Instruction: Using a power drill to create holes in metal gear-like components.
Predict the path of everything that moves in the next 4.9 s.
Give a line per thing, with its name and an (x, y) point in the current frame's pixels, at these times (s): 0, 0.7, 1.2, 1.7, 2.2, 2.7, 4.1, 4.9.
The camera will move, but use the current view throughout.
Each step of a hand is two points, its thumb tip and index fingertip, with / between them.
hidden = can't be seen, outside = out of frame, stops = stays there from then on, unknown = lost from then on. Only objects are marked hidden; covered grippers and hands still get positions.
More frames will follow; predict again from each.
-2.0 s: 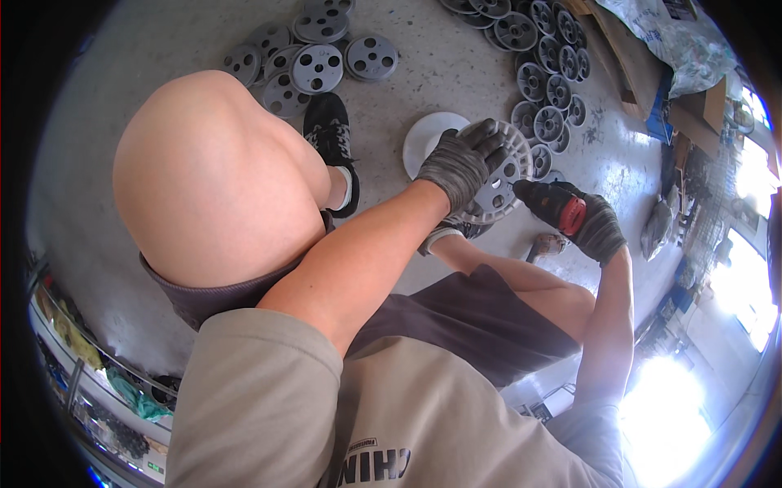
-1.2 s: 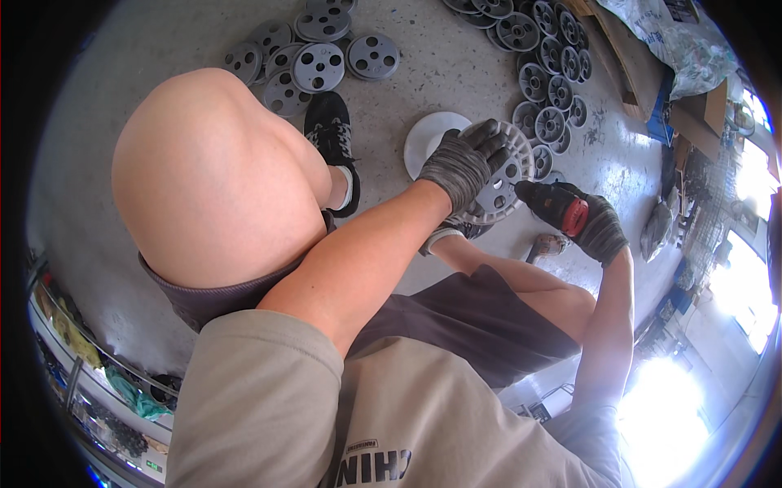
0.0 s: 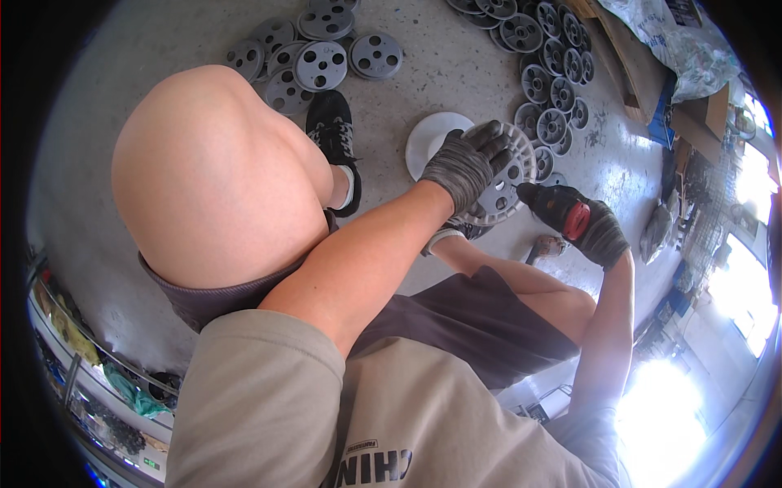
right hand: (557, 228)/(550, 198) (558, 227)/(551, 196) (549, 235)/(552, 208) (545, 238)/(548, 212) (547, 236)/(549, 207) (546, 236)/(548, 210) stops

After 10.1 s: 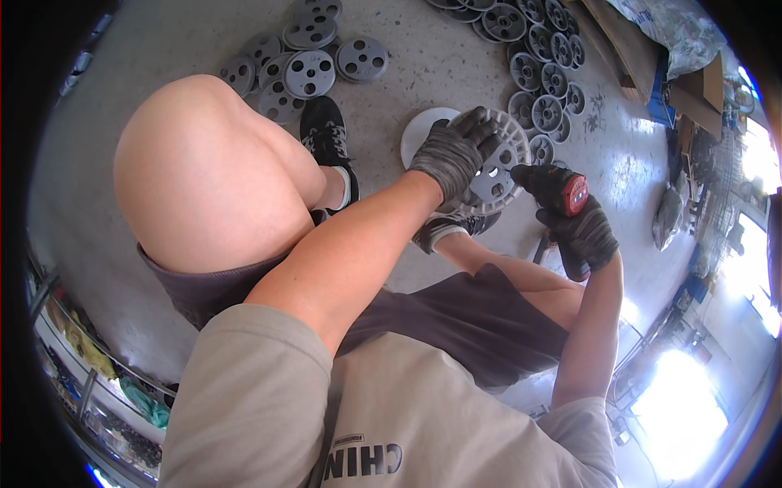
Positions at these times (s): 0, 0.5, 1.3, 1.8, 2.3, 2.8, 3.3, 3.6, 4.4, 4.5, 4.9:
red and black cordless drill: (556, 189) (561, 190) (565, 210) (536, 220) (537, 235) (556, 244) (563, 245) (541, 232) (552, 195) stops
grey metal disc with holes: (492, 173) (491, 174) (481, 159) (310, 48) (312, 27) stops
grey metal disc with holes: (263, 52) (263, 52) (263, 52) (263, 52) (263, 52) (263, 52) (263, 52) (263, 52) (254, 55) (248, 62) (224, 70)
left hand: (464, 193)/(493, 137) (464, 187)/(491, 137) (469, 189)/(500, 157) (356, 67)/(337, 41) (384, 73)/(389, 52) (477, 113)/(501, 110) (317, 48)/(318, 46) (251, 84)/(263, 49) (286, 108)/(303, 55) (273, 115)/(285, 62) (242, 139)/(251, 94)
right hand: (541, 214)/(548, 189) (546, 215)/(552, 190) (552, 233)/(566, 202) (544, 244)/(548, 203) (546, 260)/(550, 218) (561, 254)/(560, 212) (562, 246)/(566, 218) (543, 245)/(546, 205) (542, 221)/(544, 187) (543, 217)/(544, 182) (543, 216)/(546, 180)

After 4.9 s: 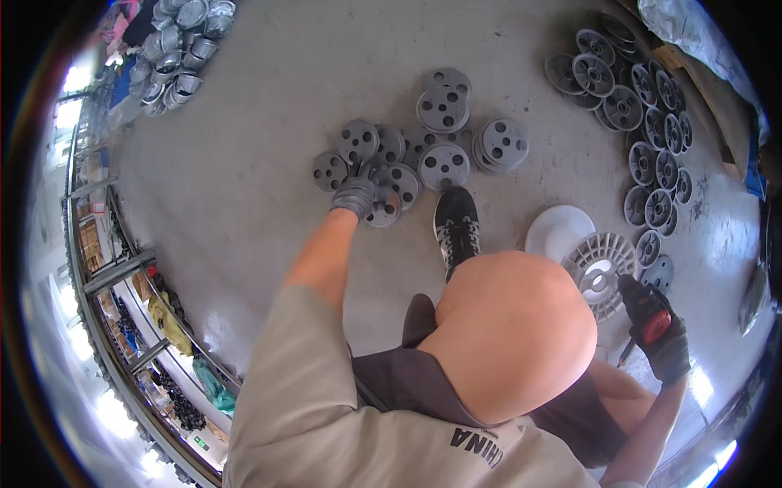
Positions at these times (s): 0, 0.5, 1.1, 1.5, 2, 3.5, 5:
red and black cordless drill: (648, 312) (650, 315) (650, 312) (647, 314) (643, 316) (630, 315) (643, 363)
grey metal disc with holes: (380, 206) (370, 219) (369, 212) (369, 212) (369, 212) hidden hidden
left hand: (373, 205)/(382, 161) (389, 229)/(384, 198) (424, 219)/(417, 199) (404, 204)/(404, 174) (431, 172)/(429, 137) (439, 171)/(441, 147) (651, 212)/(651, 210)
right hand: (635, 334)/(646, 298) (639, 338)/(650, 306) (637, 335)/(647, 301) (634, 339)/(646, 299) (633, 339)/(646, 293) (627, 332)/(634, 303) (640, 385)/(648, 362)

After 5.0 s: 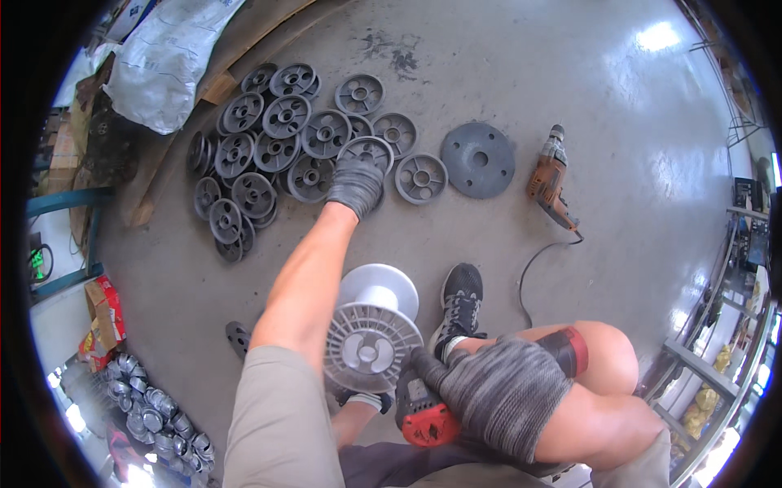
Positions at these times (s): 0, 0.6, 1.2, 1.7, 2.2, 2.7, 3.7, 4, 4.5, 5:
red and black cordless drill: (424, 405) (437, 364) (416, 319) (392, 322) (409, 311) (393, 325) (383, 345) (384, 337) stops
grey metal disc with holes: (364, 161) (342, 340) (358, 335) (350, 337) (362, 313) (371, 333) (365, 366) stops
left hand: (374, 168)/(377, 161) (304, 335)/(311, 322) (364, 338)/(342, 319) (380, 344)/(327, 317) (388, 330)/(331, 300) (394, 353)/(337, 309) (375, 345)/(340, 319) (361, 337)/(357, 321) (312, 327)/(302, 312) (356, 328)/(348, 310)
right hand: (476, 400)/(456, 372) (458, 376)/(435, 350) (457, 339)/(439, 313) (434, 336)/(424, 314) (445, 336)/(432, 312) (420, 355)/(419, 332) (412, 377)/(398, 350) (415, 368)/(399, 345) stops

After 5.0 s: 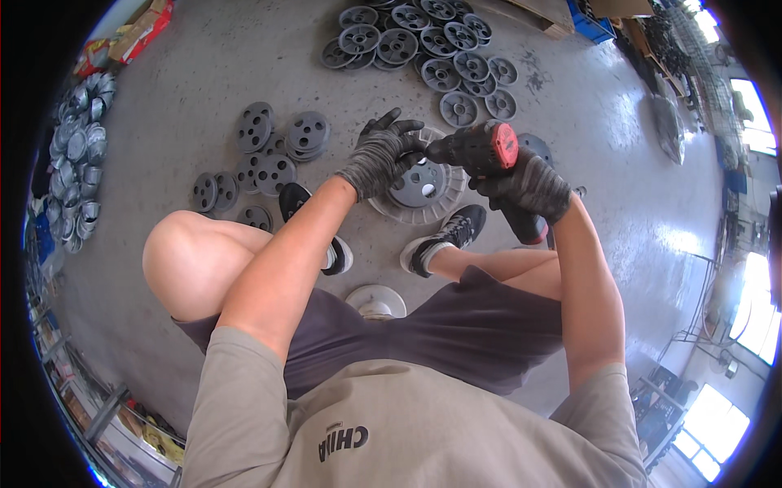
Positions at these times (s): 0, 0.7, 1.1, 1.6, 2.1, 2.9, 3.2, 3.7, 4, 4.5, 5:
red and black cordless drill: (483, 148) (477, 159) (470, 165) (478, 160) (486, 159) (489, 159) (490, 158) (502, 157) (492, 157) (505, 158) (507, 158)
left hand: (413, 162)/(421, 145) (408, 211)/(406, 141) (407, 210)/(410, 142) (415, 209)/(417, 144) (418, 205)/(418, 142) (418, 200)/(421, 144) (418, 190)/(423, 141) (419, 192)/(426, 142) (418, 188)/(429, 142) (418, 194)/(426, 143) unknown
right hand: (480, 186)/(476, 167) (480, 192)/(480, 178) (477, 194)/(477, 183) (484, 188)/(482, 165) (491, 186)/(490, 159) (493, 183)/(488, 154) (496, 182)/(484, 153) (513, 180)/(505, 166) (498, 173)/(491, 161) (521, 170)/(514, 165) (515, 157)/(510, 164)

